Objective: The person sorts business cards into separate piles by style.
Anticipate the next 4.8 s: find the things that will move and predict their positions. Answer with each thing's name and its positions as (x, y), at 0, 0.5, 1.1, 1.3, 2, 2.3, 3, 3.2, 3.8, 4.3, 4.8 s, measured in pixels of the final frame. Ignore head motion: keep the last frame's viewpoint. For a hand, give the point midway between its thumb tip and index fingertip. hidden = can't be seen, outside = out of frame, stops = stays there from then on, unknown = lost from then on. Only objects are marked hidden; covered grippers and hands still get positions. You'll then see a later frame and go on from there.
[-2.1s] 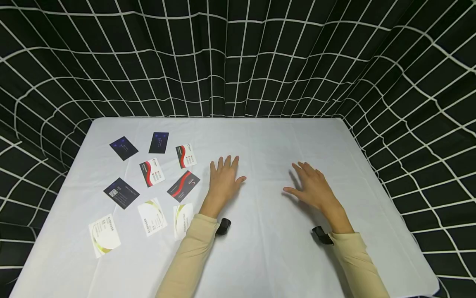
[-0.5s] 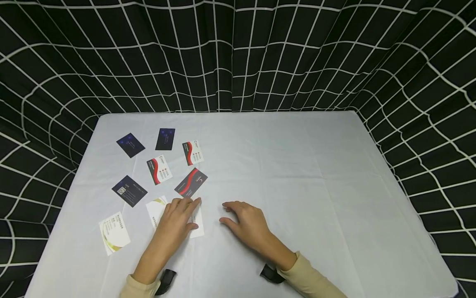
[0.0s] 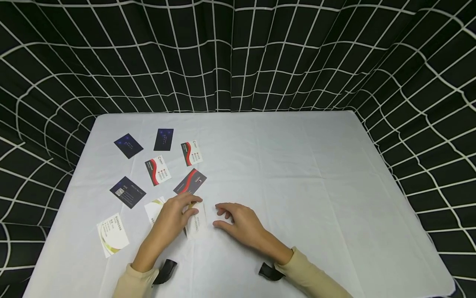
white and gold business card: (196, 219) (210, 199) (239, 169) (240, 167) (240, 168) (239, 168) (237, 167) (237, 167) (237, 167) (237, 167) hidden
white and gold business card: (155, 211) (155, 211) (155, 211) (155, 211) (155, 211) (155, 211) (155, 211) (158, 215) (165, 211) (191, 191) (230, 170)
left hand: (204, 206) (206, 187) (232, 165) (232, 163) (233, 166) (231, 164) (170, 202) (167, 204) (173, 198) (192, 180) (227, 164)
right hand: (219, 216) (227, 207) (257, 168) (257, 165) (257, 167) (254, 166) (192, 215) (187, 218) (182, 214) (207, 200) (248, 171)

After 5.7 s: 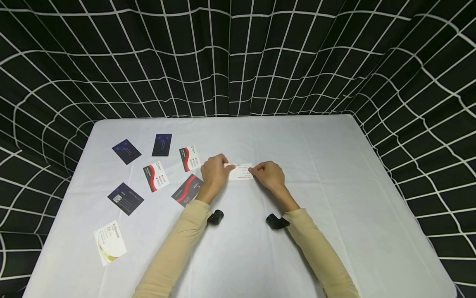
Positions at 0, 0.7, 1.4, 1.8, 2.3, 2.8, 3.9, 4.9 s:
white and gold business card: (110, 243) (110, 243) (110, 243) (110, 243) (111, 239) (142, 226) (234, 170) (236, 173)
left hand: (236, 164) (233, 164) (151, 189) (121, 221) (117, 226) (154, 209) (231, 163) (231, 167)
right hand: (257, 171) (256, 173) (250, 176) (246, 176) (248, 176) (239, 180) (253, 172) (255, 175)

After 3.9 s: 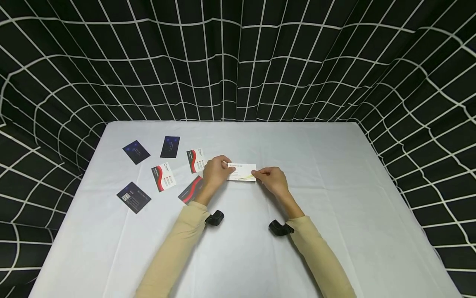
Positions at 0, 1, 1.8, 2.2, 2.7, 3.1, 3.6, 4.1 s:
gray business card with red stripe: (192, 190) (192, 190) (194, 189) (195, 189) (194, 189) (205, 185) (245, 179) (274, 174)
left hand: (237, 165) (237, 170) (208, 176) (192, 195) (194, 193) (203, 183) (242, 176) (271, 170)
right hand: (259, 175) (260, 178) (254, 176) (207, 187) (199, 186) (215, 178) (256, 174) (285, 170)

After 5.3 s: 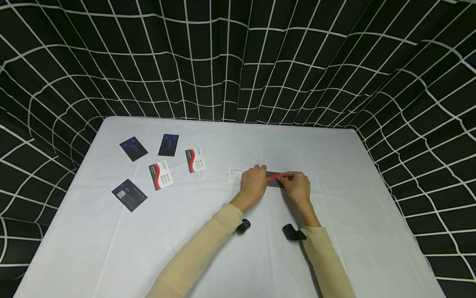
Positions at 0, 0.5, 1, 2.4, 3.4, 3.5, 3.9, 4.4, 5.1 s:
white business card with red wave: (195, 160) (195, 160) (195, 157) (198, 155) (267, 175) (271, 177) (277, 178) stops
left hand: (271, 175) (222, 153) (204, 157) (196, 145) (259, 169) (263, 170) (270, 173) stops
right hand: (283, 177) (244, 170) (203, 168) (208, 155) (279, 170) (284, 171) (291, 175) stops

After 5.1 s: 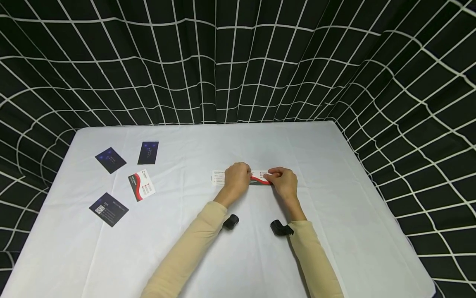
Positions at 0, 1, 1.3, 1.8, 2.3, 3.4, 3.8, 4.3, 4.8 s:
white business card with red wave: (141, 185) (141, 185) (140, 183) (142, 181) (147, 175) (240, 173) (256, 175) stops
left hand: (255, 173) (157, 167) (148, 174) (148, 174) (148, 164) (232, 167) (248, 170) (252, 172) (252, 173)
right hand: (271, 174) (167, 177) (153, 186) (153, 187) (158, 178) (255, 171) (270, 176) (274, 179) (273, 179)

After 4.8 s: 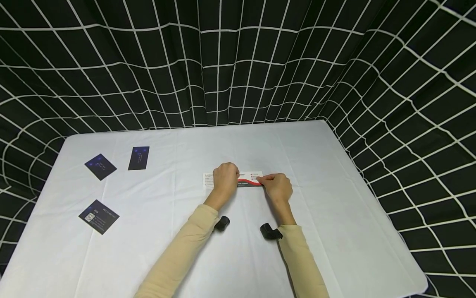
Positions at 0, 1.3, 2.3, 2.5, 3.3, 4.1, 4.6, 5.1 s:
dark business card with QR code: (99, 217) (99, 217) (98, 215) (98, 214) (113, 202) (182, 178) (226, 174) (267, 175)
right hand: (264, 180) (158, 202) (111, 219) (112, 217) (129, 199) (199, 172) (243, 168) (282, 170)

